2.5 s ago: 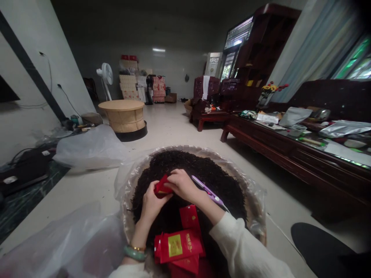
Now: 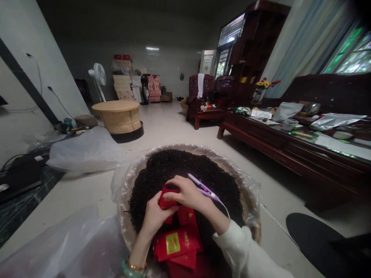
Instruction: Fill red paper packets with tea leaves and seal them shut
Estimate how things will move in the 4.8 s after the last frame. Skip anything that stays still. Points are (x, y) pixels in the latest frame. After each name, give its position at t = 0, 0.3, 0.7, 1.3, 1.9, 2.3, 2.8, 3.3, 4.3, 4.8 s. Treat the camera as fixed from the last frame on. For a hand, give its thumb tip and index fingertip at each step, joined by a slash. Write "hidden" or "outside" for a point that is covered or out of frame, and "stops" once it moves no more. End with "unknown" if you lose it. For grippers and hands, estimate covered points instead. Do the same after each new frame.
red tea packet with gold label: (168, 202) (171, 212) (176, 220) (170, 212) (170, 211) (173, 210) (175, 213) (175, 216) (178, 222) (179, 216)
purple heat sealing iron: (203, 188) (203, 188) (203, 188) (193, 182) (194, 182) (185, 191) (180, 194) (182, 195) (195, 196) (194, 195)
left hand: (177, 206)/(171, 198) (182, 217)/(174, 204) (186, 224)/(181, 214) (179, 208)/(174, 205) (178, 207)/(175, 204) (183, 209)/(179, 204) (185, 210)/(181, 206) (171, 191)/(174, 188) (173, 191)/(176, 188) (173, 196)/(179, 194)
right hand: (163, 196)/(165, 188) (162, 196)/(175, 200) (161, 200)/(173, 202) (187, 186)/(192, 175) (197, 189)/(193, 177) (187, 201)/(181, 187) (181, 199)/(176, 192) (181, 199)/(174, 191) (168, 188)/(173, 192) (172, 185)/(179, 192)

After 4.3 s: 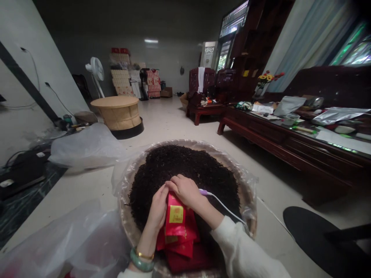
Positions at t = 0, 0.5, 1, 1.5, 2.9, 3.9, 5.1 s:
red tea packet with gold label: (176, 239) (176, 239) (176, 239) (176, 239) (176, 239) hidden (172, 217)
purple heat sealing iron: (192, 190) (191, 189) (191, 191) (190, 191) (201, 184) stops
left hand: (170, 185)/(173, 182) (171, 190)/(177, 188) (174, 191)/(179, 189) (171, 191)/(177, 188) (169, 190)/(182, 200) unknown
right hand: (166, 182)/(171, 186) (170, 179)/(177, 186) (170, 181)/(177, 187) (170, 180)/(176, 187) (166, 190)/(175, 194) (145, 191)/(143, 187) (188, 191)/(182, 190)

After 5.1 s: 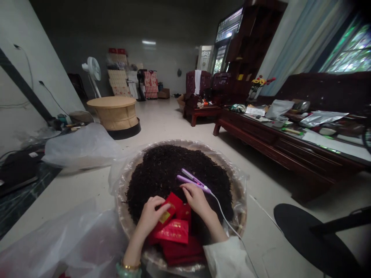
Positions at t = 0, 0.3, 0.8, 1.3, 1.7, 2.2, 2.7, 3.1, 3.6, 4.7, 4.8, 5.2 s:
red tea packet with gold label: (168, 210) (166, 203) (168, 203) (170, 203) (174, 199) (172, 182) (178, 170) (176, 175) (171, 175) (167, 172) stops
left hand: (170, 206)/(170, 208) (166, 194)/(168, 193) (167, 193)/(169, 190) (168, 192)/(169, 190) (170, 183)/(171, 183) (169, 177)/(171, 179) (170, 175)/(176, 167) (170, 178)/(175, 167) (167, 178)/(171, 169) (169, 177)/(166, 167) stops
right hand: (183, 189)/(178, 187) (174, 195)/(170, 182) (177, 190)/(171, 181) (171, 189)/(173, 189) (172, 186)/(169, 189) (166, 192)/(168, 192) (171, 171)/(165, 175) (174, 166)/(166, 177) unknown

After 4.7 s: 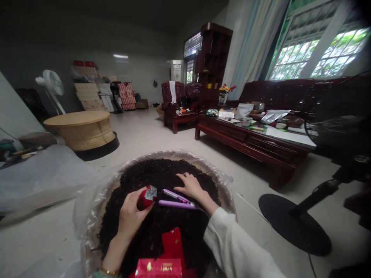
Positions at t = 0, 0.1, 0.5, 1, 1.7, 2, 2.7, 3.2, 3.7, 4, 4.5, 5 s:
red tea packet with gold label: (147, 198) (146, 197) (146, 197) (147, 196) (153, 183) (150, 185) stops
left hand: (151, 200)/(146, 189) (150, 201)/(146, 189) (151, 200)/(146, 188) (151, 199)/(146, 188) (156, 188)/(150, 178) (153, 189)/(146, 179) (154, 189)/(148, 180) (152, 189)/(144, 180) (153, 189)/(146, 180) (152, 189)/(145, 180) (152, 188)/(143, 176) (152, 193)/(142, 179)
right hand: (174, 188)/(177, 174) (175, 190)/(178, 175) (180, 175)/(180, 168) (174, 182)/(175, 175) (157, 166)/(158, 164) (149, 173)/(149, 167) (154, 178)/(148, 175) (169, 181)/(167, 174) (164, 174)/(157, 168) (154, 175)/(147, 171) (154, 172)/(150, 168) (149, 181)/(151, 184)

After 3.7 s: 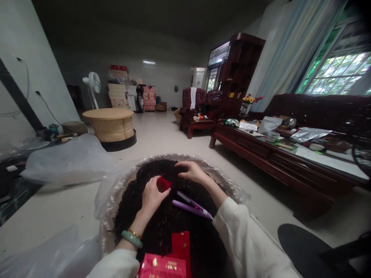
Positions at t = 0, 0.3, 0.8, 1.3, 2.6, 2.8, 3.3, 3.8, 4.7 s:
red tea packet with gold label: (163, 185) (163, 185) (163, 183) (163, 184) (158, 199) (156, 198) (148, 199) (148, 195) (151, 197)
left hand: (167, 187)/(162, 177) (166, 187)/(161, 178) (166, 186)/(160, 173) (166, 191)/(158, 176) (153, 192)/(164, 195) (151, 189)/(160, 194) (149, 196)/(150, 189) (152, 196)/(150, 187) (147, 188)/(156, 189)
right hand: (179, 175)/(174, 168) (171, 175)/(165, 169) (171, 171)/(168, 166) (165, 179)/(167, 182) (156, 188)/(164, 193) (154, 190)/(161, 195) (172, 192)/(168, 180) (172, 183)/(167, 181) (153, 191)/(154, 187)

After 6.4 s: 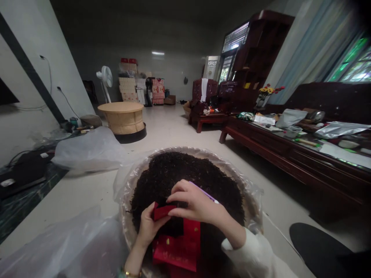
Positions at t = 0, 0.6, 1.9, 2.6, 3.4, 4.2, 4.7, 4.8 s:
red tea packet with gold label: (164, 212) (164, 205) (169, 213) (173, 219) (173, 224) (171, 219) stops
purple heat sealing iron: (205, 195) (205, 195) (196, 191) (180, 202) (177, 201) (177, 196) (180, 198) (178, 199)
left hand: (170, 214)/(164, 208) (170, 202)/(168, 199) (174, 210)/(172, 204) (181, 218)/(177, 207) (180, 220)/(177, 211) (166, 202)/(174, 207) (168, 201)/(173, 203) (169, 197)/(170, 194)
right hand: (169, 214)/(167, 204) (172, 177)/(174, 178) (195, 197)/(199, 189) (181, 207)/(177, 197) (178, 204)/(175, 198) stops

